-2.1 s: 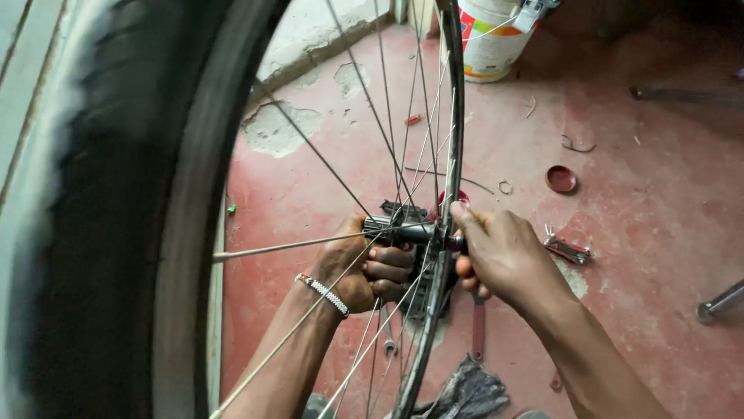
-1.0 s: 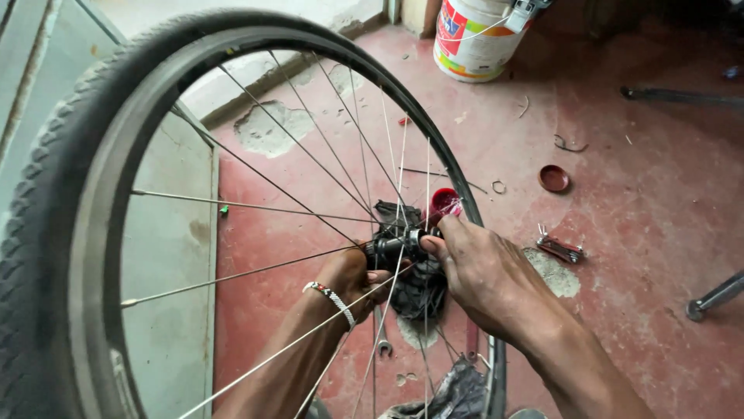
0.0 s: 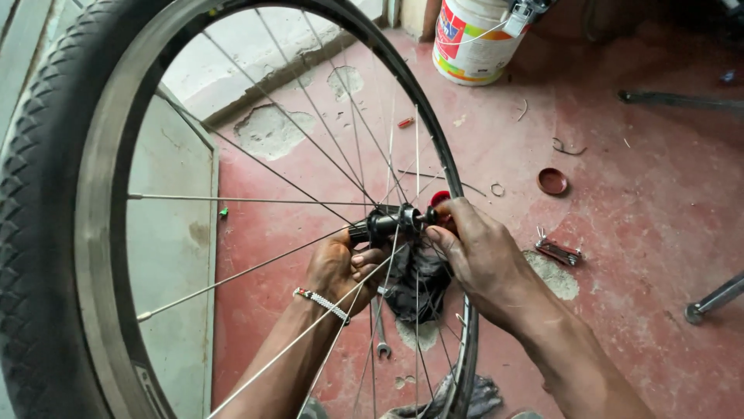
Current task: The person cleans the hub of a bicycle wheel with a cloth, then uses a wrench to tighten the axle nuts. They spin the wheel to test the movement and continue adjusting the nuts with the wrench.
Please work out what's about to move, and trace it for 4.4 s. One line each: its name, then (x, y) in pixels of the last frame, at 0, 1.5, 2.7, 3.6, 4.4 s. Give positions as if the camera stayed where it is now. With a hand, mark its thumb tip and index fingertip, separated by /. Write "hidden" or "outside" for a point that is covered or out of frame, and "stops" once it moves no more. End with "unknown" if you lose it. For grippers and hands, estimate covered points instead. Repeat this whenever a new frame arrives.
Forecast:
bicycle wheel with black hub: (389, 226) (336, 241) (332, 250) (335, 240) (334, 249)
black cloth: (416, 279) (411, 272) (363, 265) (397, 270) (405, 249)
left hand: (362, 232)/(374, 230) (305, 235)/(311, 243) (301, 239)/(314, 249) (305, 236)/(313, 243) (299, 237)/(312, 249)
right hand: (434, 230)/(433, 217) (426, 287)/(436, 286) (363, 259)/(368, 233) (391, 263)/(387, 237) (361, 230)/(372, 264)

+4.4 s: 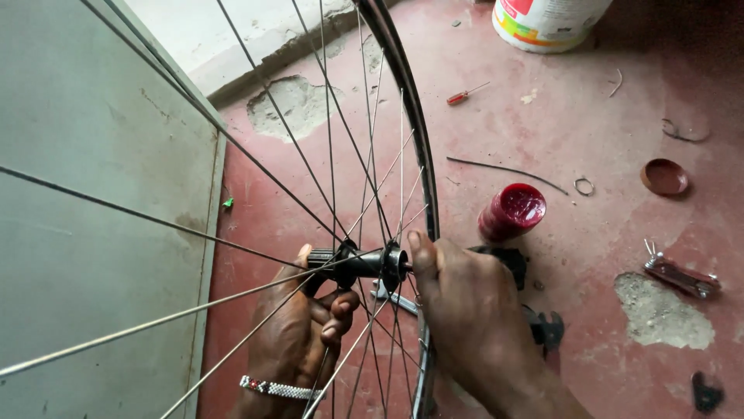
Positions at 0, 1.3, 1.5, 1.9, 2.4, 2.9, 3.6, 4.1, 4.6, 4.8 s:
bicycle wheel with black hub: (363, 265) (373, 262) (378, 261) (378, 263) (373, 271) (380, 267) (375, 276) (378, 273) (367, 272) (340, 262)
black cloth: (494, 274) (496, 270) (452, 315) (452, 315) (502, 264) (489, 268) (486, 298) stops
left hand: (306, 243)/(326, 263) (313, 237)/(316, 268) (315, 237)/(318, 258) (310, 237)/(336, 242) (313, 272)/(327, 274) (330, 305)/(344, 308) (310, 239)/(322, 245) (310, 238)/(334, 242) (308, 245)/(326, 248) (279, 240)/(297, 239)
right hand: (412, 235)/(427, 295) (409, 290)/(437, 303) (412, 297)/(433, 284) (407, 289)/(429, 262) (413, 264)/(428, 260) (428, 212)/(454, 285) (415, 260)/(447, 302) (413, 280)/(431, 281) (399, 311)/(417, 339) (340, 358)/(370, 338)

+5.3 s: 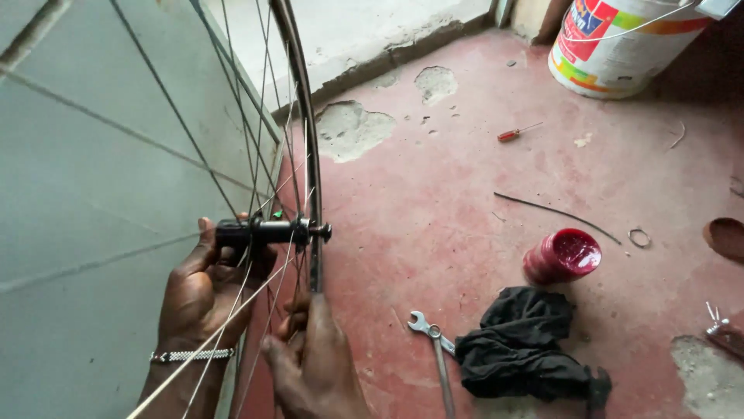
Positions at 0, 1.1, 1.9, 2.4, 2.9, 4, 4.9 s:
bicycle wheel with black hub: (273, 233) (236, 201) (221, 199) stops
black cloth: (521, 347) (521, 347) (521, 347) (521, 347) (521, 347) (526, 397) (523, 373)
slim steel combination wrench: (443, 375) (443, 375) (457, 383) outside (599, 418) (505, 368) (488, 354)
red-handled cone wrench: (598, 398) (598, 398) (598, 398) outside outside (543, 412) outside
right hand: (267, 342)/(284, 313) (230, 290)/(236, 289) (483, 353)/(485, 362) outside outside (530, 400)/(526, 418) (512, 394)/outside

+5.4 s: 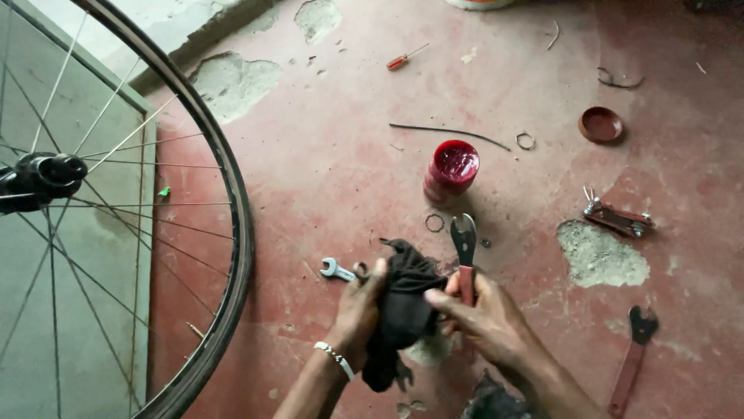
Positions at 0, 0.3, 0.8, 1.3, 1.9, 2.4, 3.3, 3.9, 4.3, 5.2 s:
bicycle wheel with black hub: (37, 182) (37, 182) (37, 182) (85, 175) (322, 184) (375, 208) (329, 219) (305, 220) (309, 210) (290, 217)
black cloth: (403, 305) (433, 302) (357, 267) stops
slim steel combination wrench: (378, 314) (370, 282) outside hidden hidden (159, 395) outside outside hidden hidden
red-handled cone wrench: (466, 277) (482, 275) (97, 284) outside (220, 404) (449, 402) (235, 320) hidden (383, 160) (297, 177)
left hand: (381, 259)/(399, 266) (384, 263)/(385, 295) outside unknown
right hand: (433, 292)/(450, 292) (449, 305)/(476, 297) (86, 286)/(142, 326) outside (189, 299)/(188, 297) (383, 299)/(367, 287) (223, 327)/(185, 358) (31, 345)/outside (370, 137)/(360, 174) (318, 180)/(303, 188)

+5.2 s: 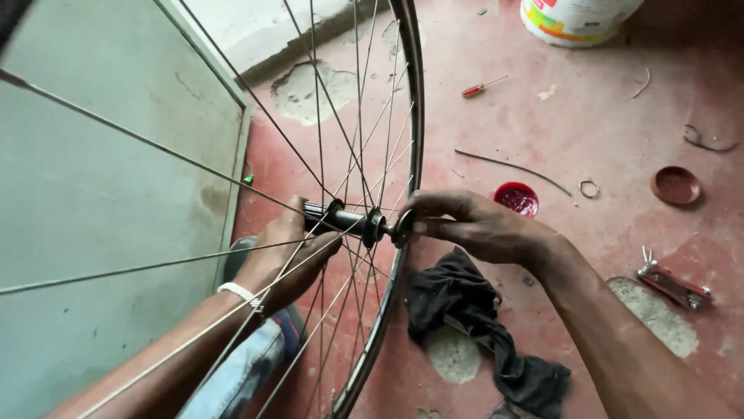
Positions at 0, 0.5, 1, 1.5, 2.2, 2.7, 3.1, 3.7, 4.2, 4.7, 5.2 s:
bicycle wheel with black hub: (352, 222) (351, 203) (342, 195) (354, 183) (389, 163) (377, 153) (375, 161) (374, 166) (368, 167) (365, 165) (354, 159)
red-handled cone wrench: (405, 230) (393, 244) (390, 221) (414, 202) (443, 199) (429, 194) (420, 206) (408, 223) (408, 200) (431, 188) (422, 155)
left hand: (335, 239)/(315, 215) (334, 218)/(318, 213) (335, 215)/(308, 196) (345, 208)/(317, 176) (373, 182)/(355, 156) (365, 175)/(345, 149) (363, 180)/(342, 150) (360, 186)/(348, 136) (357, 190)/(348, 175) (352, 186)/(337, 156) (344, 182)/(326, 155)
right hand: (412, 227)/(398, 230) (398, 221)/(384, 245) (399, 226)/(381, 184) (390, 163)/(384, 217) (426, 165)/(414, 204) (403, 155)/(407, 193) (400, 164)/(404, 190) (394, 201)/(407, 183) (379, 186)/(396, 196) (408, 184)/(417, 198) (413, 169)/(393, 163)

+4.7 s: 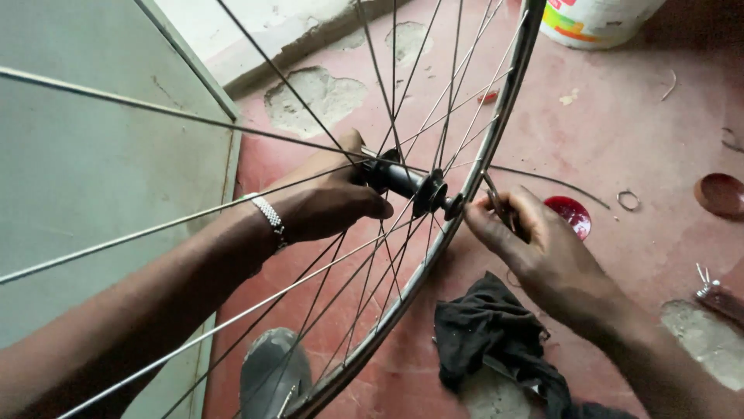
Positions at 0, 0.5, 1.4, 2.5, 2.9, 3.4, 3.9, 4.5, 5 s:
bicycle wheel with black hub: (403, 180) (389, 173) (383, 173) (393, 170) (385, 172) (389, 171) (390, 176) (389, 172) (399, 178)
slim steel combination wrench: hidden (253, 258) (266, 265) hidden hidden hidden (261, 267) (274, 266) hidden
red-handled cone wrench: (502, 209) (498, 167) (460, 276) (442, 215) (443, 191) (478, 211) (448, 197) (465, 219) (455, 204)
left hand: (387, 209)/(365, 170) (376, 203)/(351, 169) (373, 205)/(355, 173) (378, 203)/(357, 169) (370, 203)/(360, 165) (376, 206)/(348, 172) (376, 208)/(354, 175) (376, 206)/(350, 173) (385, 207)/(355, 174)
right hand: (473, 205)/(478, 223) (485, 186)/(455, 178) (454, 204)/(439, 219) (423, 194)/(441, 187) (416, 172)/(438, 195) (483, 204)/(465, 220) (453, 195)/(446, 210) (455, 197)/(443, 201) (433, 191)/(446, 220)

